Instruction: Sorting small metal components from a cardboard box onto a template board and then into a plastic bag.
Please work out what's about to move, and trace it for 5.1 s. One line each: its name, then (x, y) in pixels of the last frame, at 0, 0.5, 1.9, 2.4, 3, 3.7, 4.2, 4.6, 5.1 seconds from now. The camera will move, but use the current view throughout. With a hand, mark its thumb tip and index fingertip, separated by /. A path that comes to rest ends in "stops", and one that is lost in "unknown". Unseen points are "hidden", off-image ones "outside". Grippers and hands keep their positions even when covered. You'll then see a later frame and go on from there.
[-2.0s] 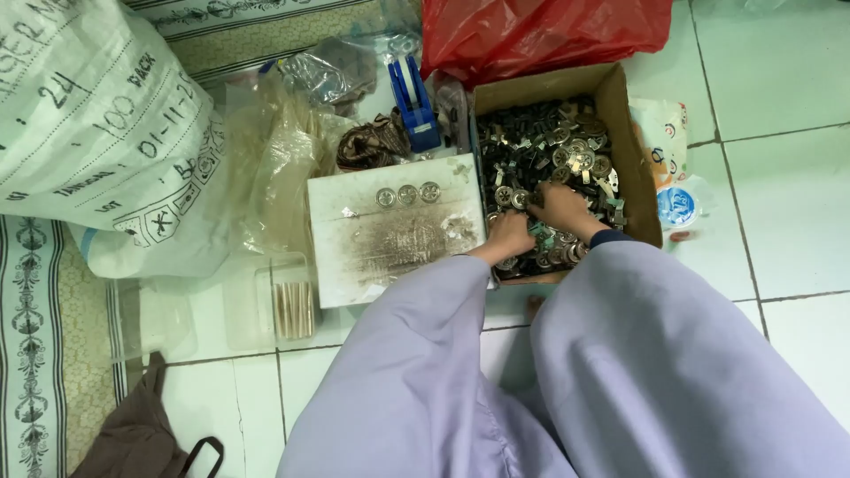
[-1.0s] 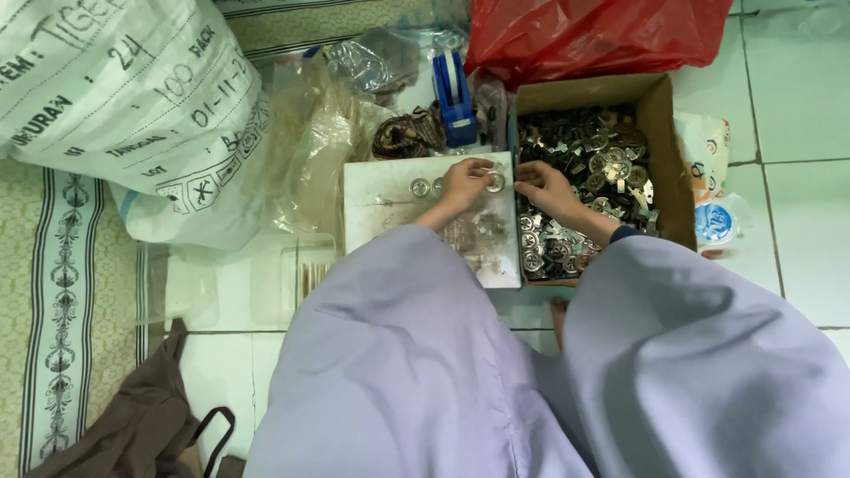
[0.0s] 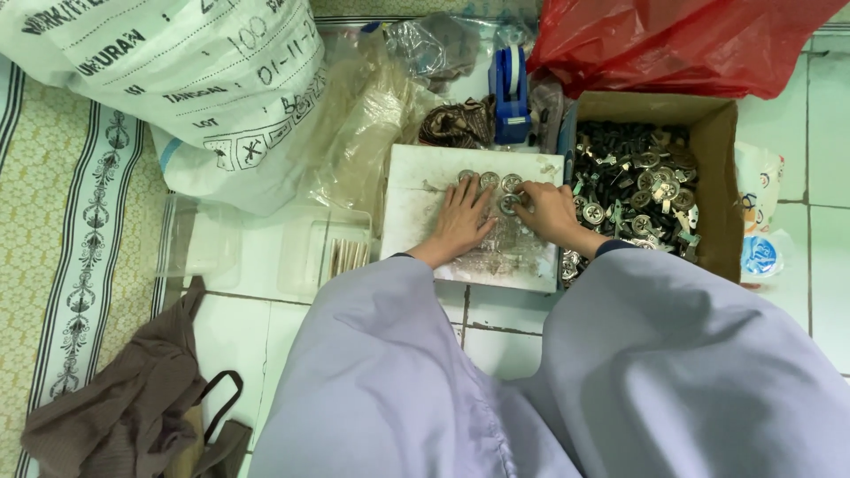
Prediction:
round copper-tinted metal component: hidden hidden hidden hidden (602, 229) (607, 214) (547, 192) (493, 207) (486, 210)
left hand: (496, 218)/(490, 187) (501, 219)/(493, 183) (582, 258)/(585, 243) (556, 259)/(568, 239) (597, 232)/(594, 231) (605, 220)/(603, 214) (534, 197)/(539, 192) (480, 211)/(488, 206) (487, 221)/(490, 194)
right hand: (515, 208)/(517, 193) (512, 204)/(508, 186) (598, 254)/(597, 239) (597, 271)/(590, 242) (601, 251)/(600, 232) (609, 224)/(607, 216) (556, 204)/(554, 191) (505, 226)/(501, 204) (509, 208)/(509, 189)

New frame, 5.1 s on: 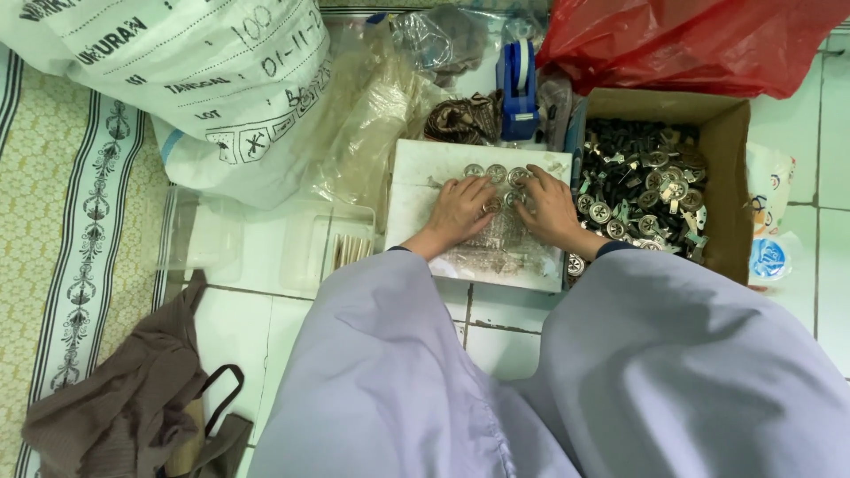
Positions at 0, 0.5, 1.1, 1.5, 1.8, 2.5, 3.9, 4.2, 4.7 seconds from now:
round silver metal component: hidden hidden hidden hidden hidden hidden (562, 180) (488, 176) (474, 175)
left hand: (494, 212)/(497, 185) (497, 199)/(495, 174) (498, 195)/(495, 171) (521, 193)/(518, 168) (593, 229)/(598, 200) (566, 259)/(568, 245) (544, 187)/(541, 176) (479, 179)/(479, 172) (477, 176)/(469, 156)
right hand: (517, 200)/(517, 180) (517, 205)/(517, 194) (517, 200)/(514, 182) (552, 179)/(548, 161) (616, 190)/(624, 166) (600, 269)/(596, 236) (565, 187)/(562, 179) (528, 184)/(523, 171) (509, 190)/(505, 175)

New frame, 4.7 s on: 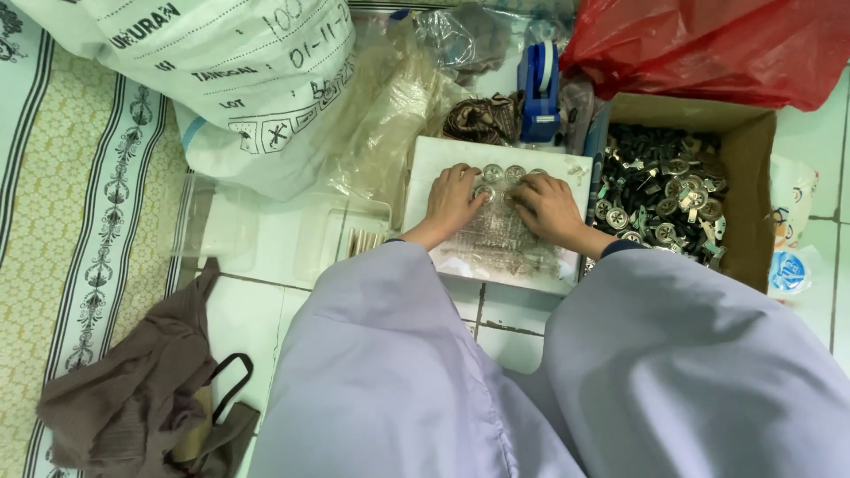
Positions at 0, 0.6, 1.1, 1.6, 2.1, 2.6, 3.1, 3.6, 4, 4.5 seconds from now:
round silver metal component: hidden hidden hidden hidden hidden hidden hidden (621, 247) (621, 242) (619, 227)
left hand: (484, 191)/(477, 171) (486, 200)/(493, 174) (487, 200)/(492, 174) (497, 203)/(499, 173) (596, 260)/(615, 230) (577, 279)/(589, 252) (571, 281)/(577, 264) (609, 255)/(604, 253) (620, 252)/(614, 238) (616, 231)/(609, 213)
right hand: (517, 207)/(513, 192) (516, 204)/(515, 176) (516, 212)/(509, 189) (528, 214)/(523, 185) (619, 244)/(621, 220) (619, 288)/(610, 266) (618, 276)/(613, 252) (635, 245)/(625, 241) (633, 243)/(627, 244) (633, 228)/(627, 230)

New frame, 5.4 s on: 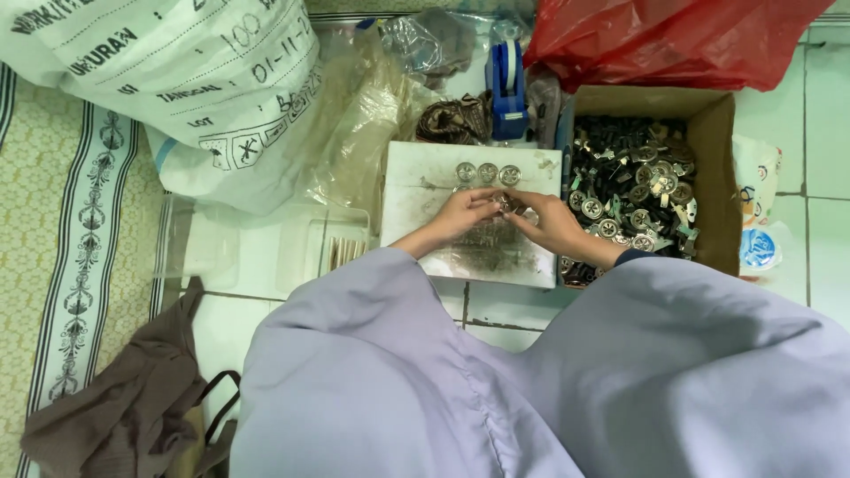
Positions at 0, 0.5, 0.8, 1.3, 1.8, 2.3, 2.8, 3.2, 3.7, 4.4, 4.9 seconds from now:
round silver metal component: (506, 203) (496, 214) (502, 224) (507, 215) stops
round silver metal component: hidden hidden hidden hidden hidden hidden hidden hidden hidden (593, 214) (606, 227)
left hand: (500, 206)/(501, 189) (489, 219)/(491, 201) (494, 230)/(493, 212) (486, 224)/(498, 197) (483, 197)/(487, 172) (483, 199)/(485, 171) (525, 206)/(532, 177) (590, 248)/(605, 227) (551, 265)/(550, 252) (588, 222)/(583, 224) (572, 242)/(567, 240)
right hand: (508, 214)/(507, 190) (504, 217)/(504, 210) (512, 227)/(512, 221) (519, 215)/(520, 207) (512, 207)/(505, 179) (509, 205)/(502, 177) (563, 186)/(566, 166) (613, 251)/(618, 218) (608, 262)/(610, 230) (606, 221)/(598, 215) (600, 239)/(598, 227)

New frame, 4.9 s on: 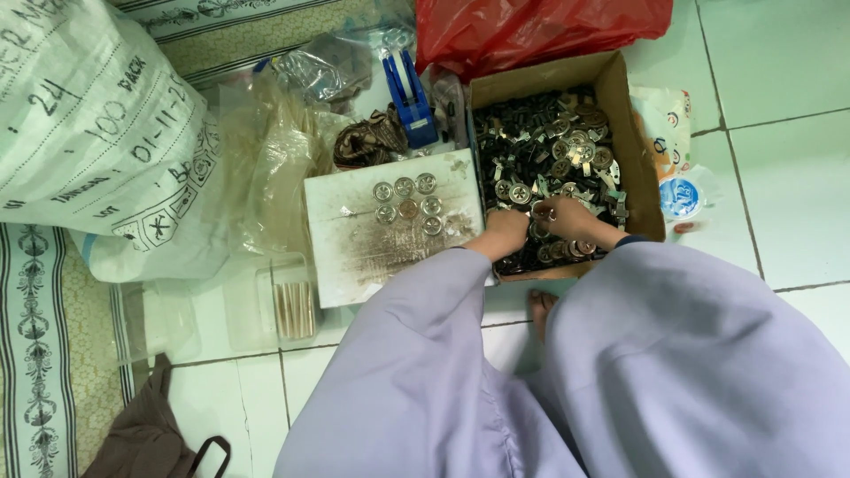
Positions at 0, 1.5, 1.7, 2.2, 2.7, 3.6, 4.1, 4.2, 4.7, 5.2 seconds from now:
round silver metal component: (542, 211) (495, 203) (442, 220) (385, 227) (408, 230) (412, 231) (409, 235) stops
left hand: (518, 231)/(514, 230) (494, 206)/(490, 192) (440, 221)/(436, 208) (384, 226)/(383, 217) (408, 231)/(406, 219) (411, 237)/(412, 225) (417, 227)/(418, 209) (430, 222)/(432, 202) (525, 246)/(531, 223) (507, 254)/(507, 242)
right hand: (538, 224)/(535, 212) (506, 199)/(503, 201) (465, 222)/(460, 216) (437, 221)/(429, 202) (436, 221)/(429, 201) (439, 232)/(429, 194) (448, 224)/(442, 197) (465, 215)/(459, 193) (542, 248)/(532, 211) (542, 258)/(531, 226)

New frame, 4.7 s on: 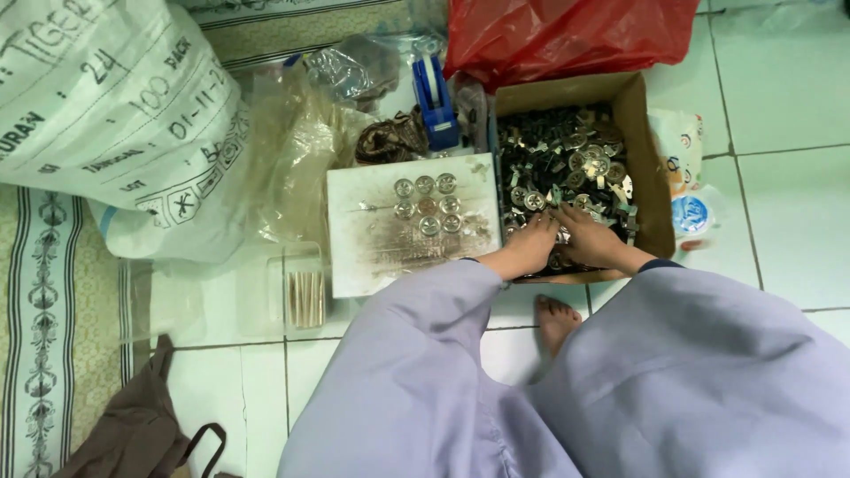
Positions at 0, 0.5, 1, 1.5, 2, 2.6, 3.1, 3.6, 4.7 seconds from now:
round silver metal component: hidden hidden (552, 220) (553, 215) (544, 209) (439, 214) (414, 223) (409, 226) (403, 224)
left hand: (542, 245)/(551, 223) (522, 254)/(523, 242) (538, 221)/(543, 219) (543, 217)/(548, 209) (540, 205)/(543, 194) (415, 222)/(418, 212) (409, 235)/(413, 232) (412, 233)/(409, 207) (467, 217)/(462, 185)
right hand: (561, 247)/(554, 210) (558, 258)/(550, 226) (552, 239)/(549, 225) (561, 222)/(562, 218) (550, 220)/(552, 211) (458, 218)/(456, 211) (432, 247)/(421, 224) (436, 250)/(419, 222) (483, 214)/(482, 179)

